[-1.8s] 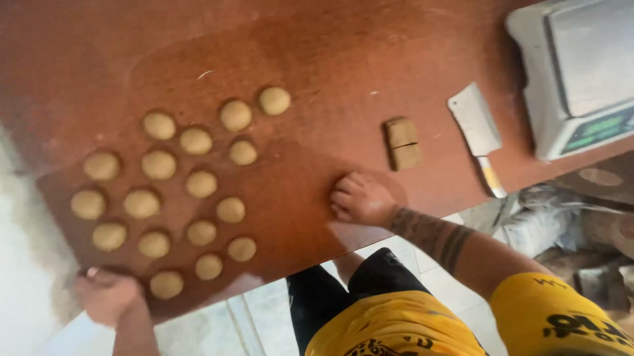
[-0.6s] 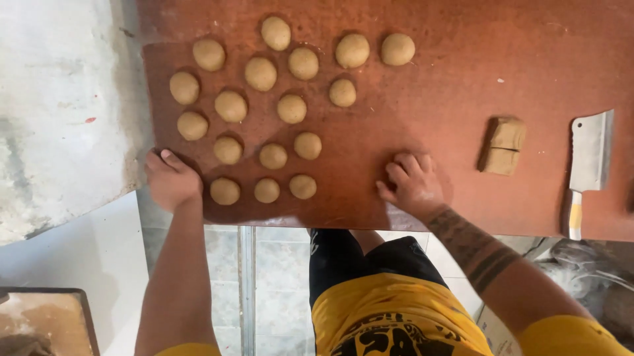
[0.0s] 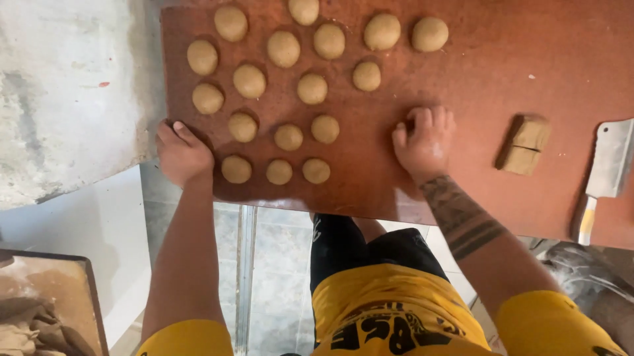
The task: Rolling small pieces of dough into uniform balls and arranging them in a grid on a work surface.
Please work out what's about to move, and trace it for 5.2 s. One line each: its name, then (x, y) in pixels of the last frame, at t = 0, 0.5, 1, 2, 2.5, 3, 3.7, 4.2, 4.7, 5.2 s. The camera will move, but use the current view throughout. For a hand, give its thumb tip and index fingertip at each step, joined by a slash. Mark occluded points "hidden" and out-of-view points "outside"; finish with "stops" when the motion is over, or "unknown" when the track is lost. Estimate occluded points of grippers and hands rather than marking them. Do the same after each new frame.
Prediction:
right hand: (402, 126)/(412, 119) (377, 151)/(389, 143) (375, 190)/(385, 174) (379, 128)/(395, 117) (371, 161)/(381, 151) (408, 125)/(424, 122) (388, 176)/(395, 169) (405, 145)/(427, 135) (391, 122)/(410, 114) (388, 156)/(403, 147)

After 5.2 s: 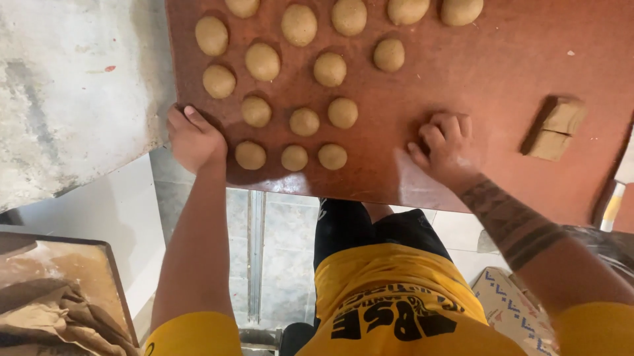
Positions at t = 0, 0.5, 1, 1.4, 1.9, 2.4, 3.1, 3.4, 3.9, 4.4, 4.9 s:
brown dough ball: hidden (435, 124) (482, 178) (519, 240) (599, 267) outside outside outside outside outside outside
left hand: (188, 109)/(178, 107) (190, 110)/(180, 107) (192, 105)/(187, 94) (442, 261)/(449, 241) (599, 289)/(581, 281) outside outside outside outside outside outside
right hand: (409, 142)/(426, 133) (417, 121)/(436, 115) (541, 143)/(499, 153) outside/(554, 213) outside/(586, 234) outside/(616, 182) outside outside outside outside outside

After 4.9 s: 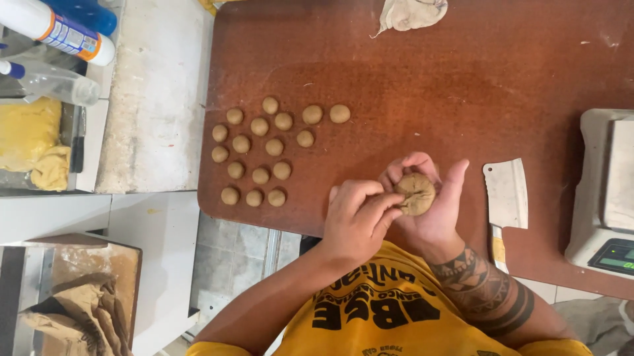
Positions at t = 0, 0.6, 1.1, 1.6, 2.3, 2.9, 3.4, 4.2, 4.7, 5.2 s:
brown dough ball: (414, 194) (403, 204) (387, 201) (324, 177) (309, 190) (289, 184) (275, 181) (268, 173) stops
left hand: (400, 207)/(399, 195) (394, 203)/(398, 193) (386, 202)/(383, 199) (313, 179)/(323, 169) (300, 183)/(311, 176) (275, 153)/(302, 161) (263, 146)/(300, 153) (258, 145)/(295, 143) (259, 142)/(293, 134) (262, 139)/(297, 136)
right hand: (471, 167)/(407, 165) (446, 171)/(379, 176) (443, 188)/(376, 175) (375, 156)/(338, 140) (308, 199)/(327, 172) (282, 197)/(299, 175) (256, 184)/(275, 169) (253, 178)/(261, 168) (241, 178)/(259, 150) (247, 173)/(255, 159)

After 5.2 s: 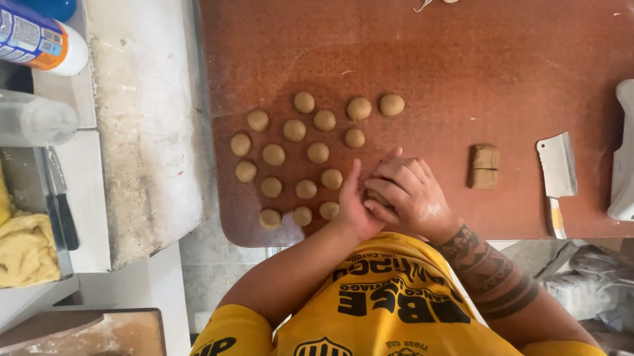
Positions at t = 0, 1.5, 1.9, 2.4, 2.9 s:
left hand: (355, 154)/(394, 144) (340, 209)/(344, 210) (381, 178)/(415, 170) (416, 195)/(458, 169) (423, 206)/(469, 178)
right hand: (365, 203)/(369, 184) (388, 188)/(391, 181) (392, 227)/(388, 204) (412, 262)/(410, 234) (437, 274)/(431, 244)

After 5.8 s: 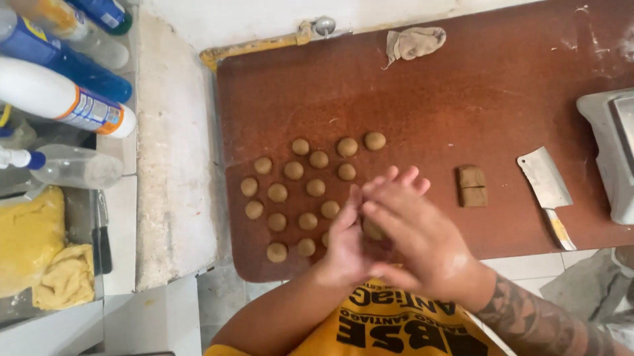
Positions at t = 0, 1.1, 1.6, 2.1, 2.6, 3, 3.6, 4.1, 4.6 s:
brown dough ball: (373, 227) (403, 202) (367, 167) stops
cut piece of brown dough: (472, 177) (472, 177) (472, 177) (472, 177) (486, 175) (494, 181) (600, 187) hidden hidden
left hand: (351, 188)/(395, 168) (353, 208)/(352, 184) (293, 246)/(287, 229) (317, 236)/(313, 222) (411, 221)/(405, 206) (459, 191)/(449, 190) (485, 173)/(505, 147) (506, 168)/(520, 128) (510, 180)/(531, 127)
right hand: (374, 263)/(372, 201) (410, 214)/(401, 186) (374, 183)/(368, 157) (495, 184)/(499, 174) (474, 181)/(479, 177) (472, 190)/(465, 175) (554, 199)/(526, 164) (553, 221)/(528, 190) (588, 251)/(571, 204)

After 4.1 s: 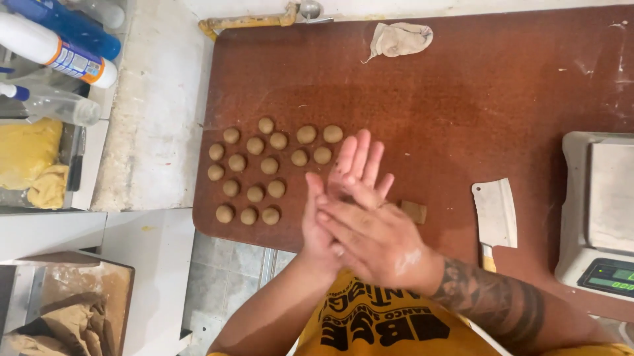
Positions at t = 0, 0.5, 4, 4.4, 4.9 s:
left hand: (324, 177)/(367, 143) (296, 186)/(350, 143) (293, 168)/(344, 127) (300, 169)/(349, 129) (303, 176)/(351, 131)
right hand: (335, 234)/(325, 201) (320, 264)/(304, 218) (311, 233)/(295, 202) (326, 219)/(305, 176) (320, 220)/(300, 190)

